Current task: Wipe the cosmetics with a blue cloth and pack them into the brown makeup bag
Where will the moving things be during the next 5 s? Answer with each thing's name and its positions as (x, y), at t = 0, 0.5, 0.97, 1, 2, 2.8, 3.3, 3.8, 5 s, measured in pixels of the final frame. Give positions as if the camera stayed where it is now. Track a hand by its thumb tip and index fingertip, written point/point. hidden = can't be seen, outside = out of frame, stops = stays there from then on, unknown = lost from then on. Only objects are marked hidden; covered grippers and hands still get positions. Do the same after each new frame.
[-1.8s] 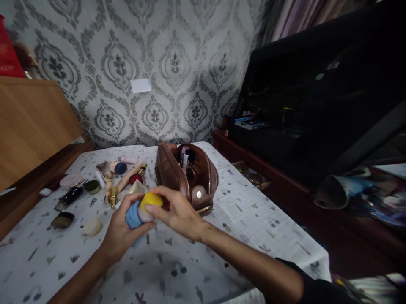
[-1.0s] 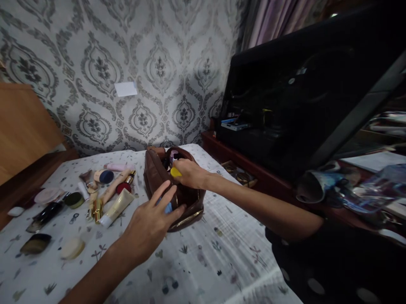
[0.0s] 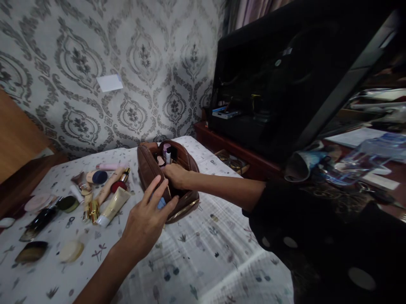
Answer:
blue cloth: (161, 203) (159, 204) (157, 207) stops
right hand: (165, 179)/(161, 178) (168, 165)/(167, 164) (179, 155)/(176, 161) (178, 156)/(175, 161) (186, 207)/(173, 208) (193, 212)/(177, 204) (195, 213)/(180, 206) (196, 216)/(183, 206) (192, 197)/(181, 193)

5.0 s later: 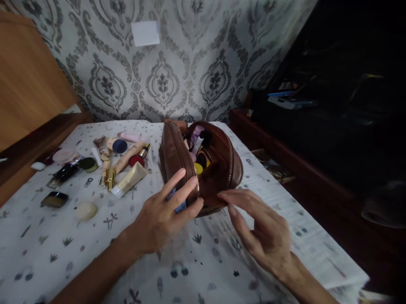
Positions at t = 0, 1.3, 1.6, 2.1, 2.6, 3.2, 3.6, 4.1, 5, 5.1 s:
blue cloth: (180, 205) (107, 206) (78, 187) (69, 166) (61, 158) (39, 199) (22, 193) (3, 231) (68, 250) (80, 250)
round pink powder jar: (64, 155) (64, 155) (65, 155) (65, 155) (66, 155) (32, 173) hidden hidden hidden hidden
left hand: (183, 208)/(200, 202) (105, 192)/(111, 186) (74, 165)/(80, 159) (66, 153)/(66, 154) (66, 152)/(63, 148) (31, 179)/(30, 172) (20, 170)/(32, 173) (6, 199)/(10, 205) (65, 234)/(75, 226) (78, 234)/(87, 226)
right hand: (232, 208)/(221, 200) (212, 222)/(203, 214) (185, 253)/(167, 252) (110, 271)/(116, 270) (115, 270)/(123, 270) (115, 259)/(119, 275) (112, 261)/(120, 275) (115, 263)/(122, 276) (117, 266)/(126, 269) (117, 265)/(125, 268)

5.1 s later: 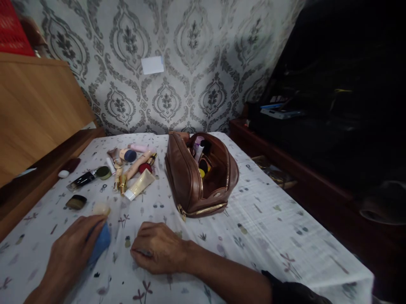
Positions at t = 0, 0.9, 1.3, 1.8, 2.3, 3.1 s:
blue cloth: (100, 241) (124, 235) (134, 229) (138, 213) (135, 220) (132, 222)
round pink powder jar: hidden hidden (139, 219) (147, 208) (133, 230) (137, 221)
left hand: (99, 226)/(106, 222) (132, 239)/(129, 216) (135, 209)/(142, 207) (131, 194)/(139, 190) (135, 196)/(139, 193) (136, 195)/(140, 207)
right hand: (132, 255)/(139, 259) (136, 244)/(124, 223) (139, 232)/(138, 204) (145, 225)/(152, 187) (143, 234)/(135, 202) (141, 233)/(142, 196)

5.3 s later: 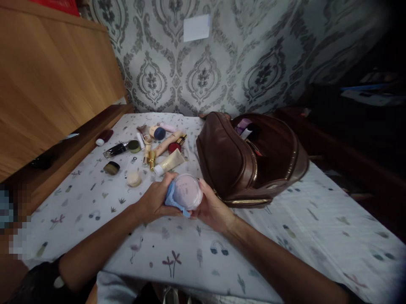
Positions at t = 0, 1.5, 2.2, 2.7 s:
blue cloth: (173, 197) (167, 222) (174, 197) (245, 194)
round pink powder jar: (187, 192) (186, 189) (197, 207) (386, 115)
left hand: (182, 212)/(180, 179) (193, 186)/(188, 192) (194, 161)/(190, 167) (251, 168)/(265, 165)
right hand: (196, 176)/(182, 195) (175, 204)/(185, 168) (182, 235)/(187, 176) (295, 149)/(292, 110)

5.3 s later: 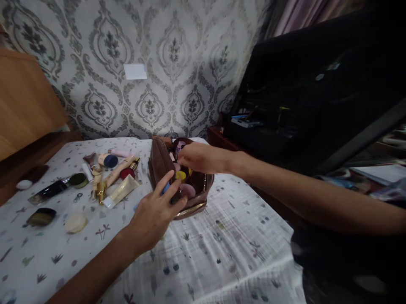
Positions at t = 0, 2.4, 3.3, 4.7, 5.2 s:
blue cloth: (166, 187) hidden (51, 244) (100, 227) (95, 236)
black bottle with silver cap: (49, 192) hidden (90, 201) (111, 209) (110, 206)
right hand: (181, 164)/(185, 170) (163, 174)/(175, 184) (97, 205)/(104, 203) (109, 223)/(113, 214) (106, 230)/(115, 204)

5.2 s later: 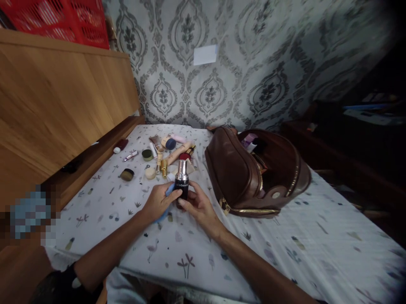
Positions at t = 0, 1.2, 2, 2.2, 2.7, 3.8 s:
blue cloth: (167, 201) (163, 209) (163, 206) (162, 206) (168, 210) (166, 219)
black bottle with silver cap: (182, 181) (181, 194) (175, 188) (175, 189) (176, 185) (188, 193)
left hand: (179, 187)/(176, 196) (179, 193)/(177, 190) (175, 185)/(172, 184) (175, 185)/(173, 185) (182, 194)/(186, 185) (189, 202)/(187, 205)
right hand: (179, 199)/(181, 181) (178, 205)/(185, 205) (180, 199)/(181, 202) (182, 198)/(181, 205) (185, 192)/(179, 202) (191, 187)/(189, 189)

